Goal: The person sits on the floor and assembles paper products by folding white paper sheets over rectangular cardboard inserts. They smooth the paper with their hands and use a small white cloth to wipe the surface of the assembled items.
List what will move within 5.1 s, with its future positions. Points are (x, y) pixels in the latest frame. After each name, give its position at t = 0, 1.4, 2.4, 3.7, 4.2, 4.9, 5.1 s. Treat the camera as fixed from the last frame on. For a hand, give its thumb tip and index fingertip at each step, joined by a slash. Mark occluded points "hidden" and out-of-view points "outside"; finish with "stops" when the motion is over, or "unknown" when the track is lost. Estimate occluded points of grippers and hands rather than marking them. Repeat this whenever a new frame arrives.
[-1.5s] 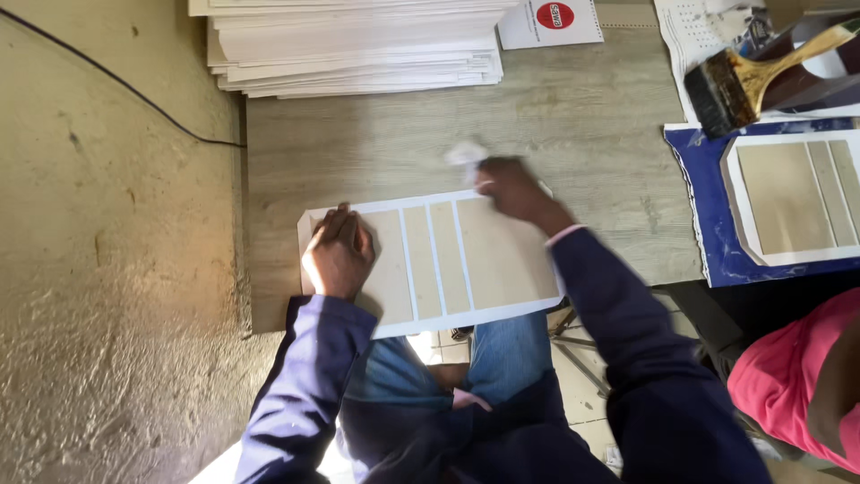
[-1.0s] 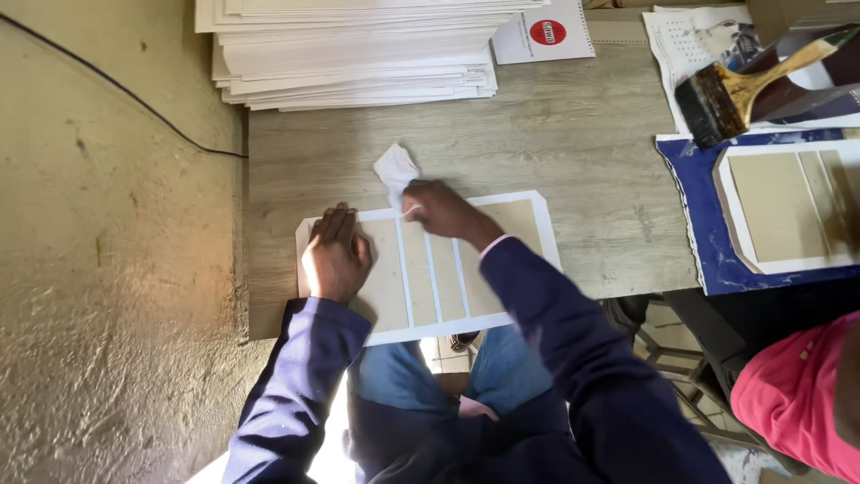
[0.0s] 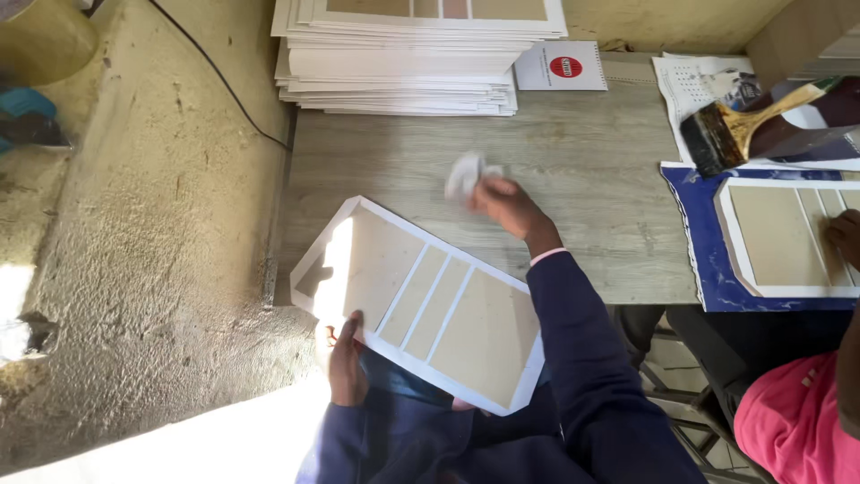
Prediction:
white paper-covered cardboard cover: (423, 304) (446, 251) stops
small white cloth: (466, 176) (517, 135) (517, 135) (494, 129) (458, 197) (403, 211) (393, 209)
left hand: (358, 321)/(340, 324) (367, 209)/(350, 193) (438, 220)/(432, 209) (394, 216)/(388, 199) (389, 215)/(387, 205) (384, 216)/(382, 201) (385, 223)/(380, 205)
right hand: (475, 184)/(470, 190) (509, 192)/(515, 183) (446, 216)/(447, 201) (485, 142)/(488, 132) (447, 218)/(453, 213) (396, 224)/(403, 225) (383, 207)/(388, 206)

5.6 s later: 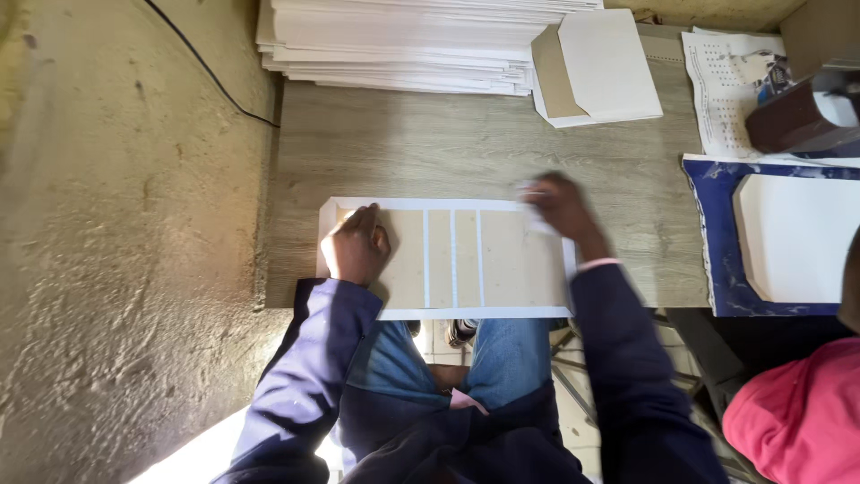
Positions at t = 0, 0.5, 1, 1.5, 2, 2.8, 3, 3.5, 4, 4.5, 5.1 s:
white paper-covered cardboard cover: (446, 259) (451, 260) (449, 292) (448, 277) (451, 291) (445, 297) (448, 301) (451, 301) (452, 299) (455, 300) (460, 301)
small white cloth: (532, 204) (516, 132) (520, 135) (520, 135) (520, 135) (520, 135) (520, 135) (520, 135) (520, 135) (520, 135) (505, 123)
left hand: (374, 230)/(378, 206) (389, 318)/(382, 323) (393, 235)/(381, 213) (377, 158)/(384, 158) (380, 179)/(377, 174) (372, 197)/(373, 189) (365, 206)/(376, 203) (384, 199)/(393, 199) (394, 203)/(403, 194) (421, 208)/(422, 190) (427, 206)/(426, 196)
right hand: (537, 202)/(527, 193) (509, 178)/(510, 160) (511, 236)/(501, 228) (506, 157)/(502, 153) (504, 166)/(505, 164) (506, 178)/(504, 177) (510, 178)/(511, 179) (519, 191)/(508, 185) (418, 220)/(431, 191) (435, 217)/(436, 196) (509, 145)/(505, 137)

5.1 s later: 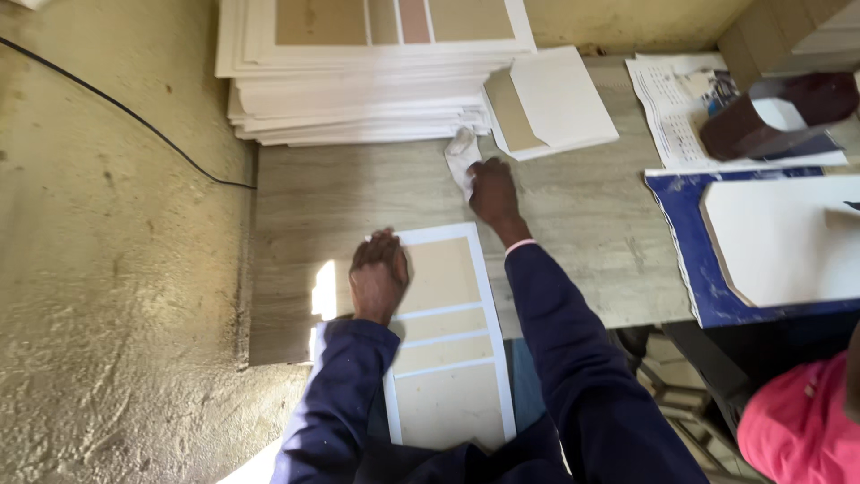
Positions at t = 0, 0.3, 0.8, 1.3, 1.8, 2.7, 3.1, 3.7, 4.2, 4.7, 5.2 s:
white paper-covered cardboard cover: (441, 336) (439, 336) (437, 337) (357, 452) (451, 362) (459, 357) (454, 351) (455, 353) (452, 344) stops
small white cloth: (464, 161) (383, 224) (481, 161) stops
left hand: (399, 247)/(397, 238) (393, 250)/(394, 255) (350, 246)/(361, 242) (328, 264)/(338, 261) (370, 261)/(374, 244) (389, 260)/(388, 254) (384, 254)/(385, 248) (378, 267)/(385, 257) (382, 241)/(385, 238) (399, 277)/(402, 262) (405, 266)/(410, 258)
right hand: (474, 180)/(470, 172) (403, 244)/(408, 240) (385, 446)/(370, 446) (428, 367)/(412, 377) (492, 264)/(487, 269) (511, 243)/(515, 236) (514, 239)/(507, 237) (517, 239)/(515, 244) (491, 233)/(486, 222) (415, 265)/(421, 245) (434, 264)/(464, 233)

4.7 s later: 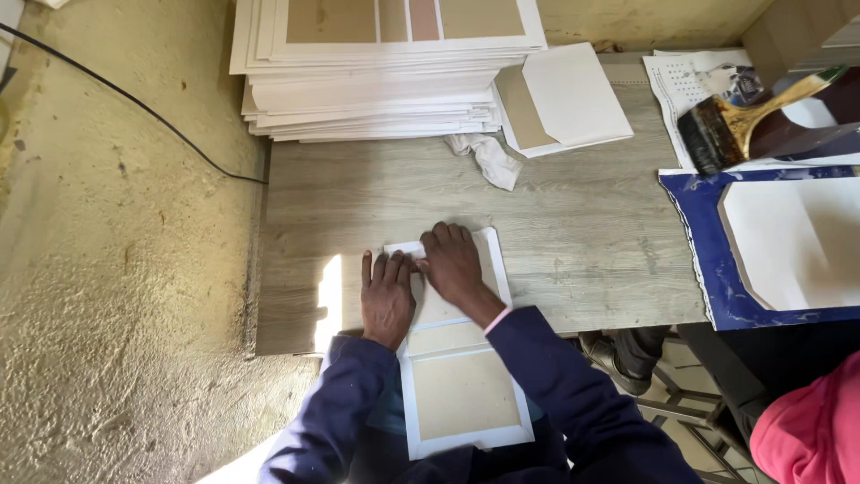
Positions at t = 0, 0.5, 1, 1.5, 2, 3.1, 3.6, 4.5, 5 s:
white paper-covered cardboard cover: (454, 339) (454, 342) (454, 340) (456, 341) (455, 342) (387, 152) (438, 246) (424, 242) (430, 251)
small white cloth: (489, 159) (489, 159) (440, 172) (401, 219) (415, 221) (551, 238) (539, 265) (459, 247) (475, 206)
left hand: (404, 275)/(407, 261) (410, 265)/(416, 257) (417, 265)/(426, 254) (416, 270)/(422, 263) (423, 279)/(428, 275) (416, 256)/(359, 315) (429, 262)/(396, 237) (418, 265)/(377, 229) (423, 271)/(385, 234)
right hand: (421, 263)/(427, 244) (439, 263)/(470, 232) (442, 216)/(434, 210) (427, 255)/(429, 253) (447, 247)/(446, 244) (561, 256)/(570, 262) (543, 247)/(551, 250) (459, 256)/(460, 256) (473, 205)/(473, 208)

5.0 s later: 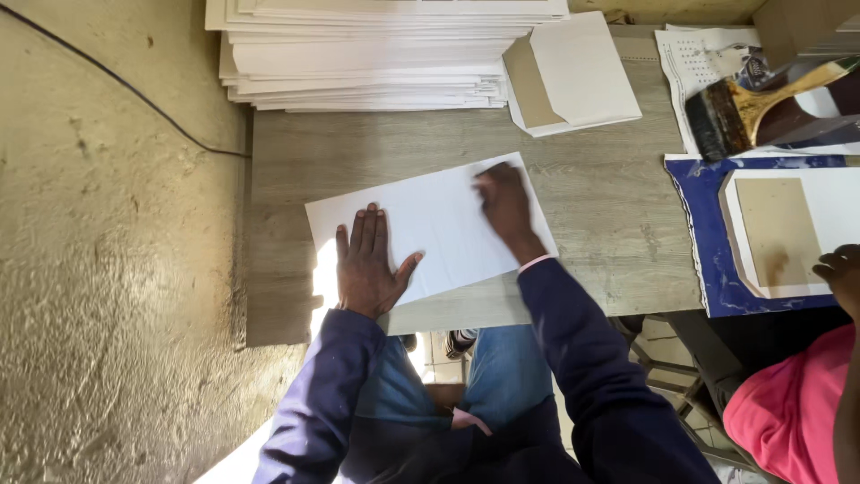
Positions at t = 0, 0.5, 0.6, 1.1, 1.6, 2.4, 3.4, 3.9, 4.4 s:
small white cloth: (478, 184) (446, 232) (450, 265) (418, 222) (389, 175) (365, 194) (510, 143) (485, 199) (476, 165)
left hand: (424, 255)/(383, 214) (424, 252)/(383, 213) (422, 252)/(383, 213) (382, 238)/(358, 212) (369, 250)/(364, 216) (440, 278)/(439, 263) (401, 254)/(371, 227) (390, 259)/(369, 225) (390, 261)/(373, 227)
right hand: (475, 182)/(475, 186) (440, 237)/(443, 241) (448, 278)/(450, 282) (418, 229)/(415, 230) (389, 181)/(393, 182) (362, 199)/(363, 204) (504, 149)/(515, 148) (482, 193)/(488, 198) (469, 163)/(479, 165)

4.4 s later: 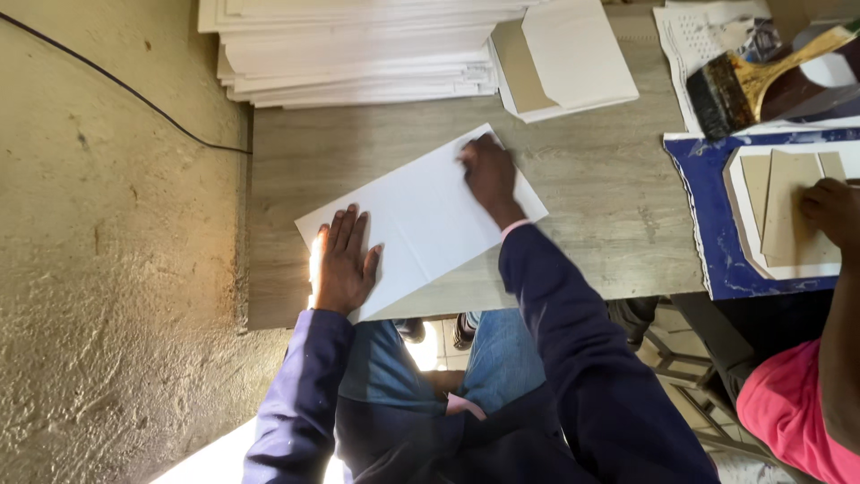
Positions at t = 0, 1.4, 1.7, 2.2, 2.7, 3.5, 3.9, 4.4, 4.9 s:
white paper-covered cardboard cover: (422, 222) (414, 228) (413, 229) (412, 232) (414, 233) (415, 233) (415, 233) (411, 233) (420, 249)
small white cloth: (466, 153) (385, 193) (499, 171) (412, 264) (371, 312) (380, 285) (392, 285) (512, 166) (448, 217)
left hand: (381, 248)/(365, 215) (364, 239)/(358, 211) (362, 238)/(355, 213) (347, 246)/(354, 223) (344, 249)/(354, 226) (349, 244)/(334, 214) (356, 245)/(337, 212) (354, 245)/(340, 213) (358, 258)/(355, 229)
right hand: (459, 152)/(470, 153) (387, 198)/(385, 195) (491, 170)/(499, 173) (402, 274)/(405, 280) (360, 312)/(363, 313) (376, 290)/(378, 293) (387, 292)/(391, 298) (506, 168)/(516, 166) (442, 214)/(447, 205)

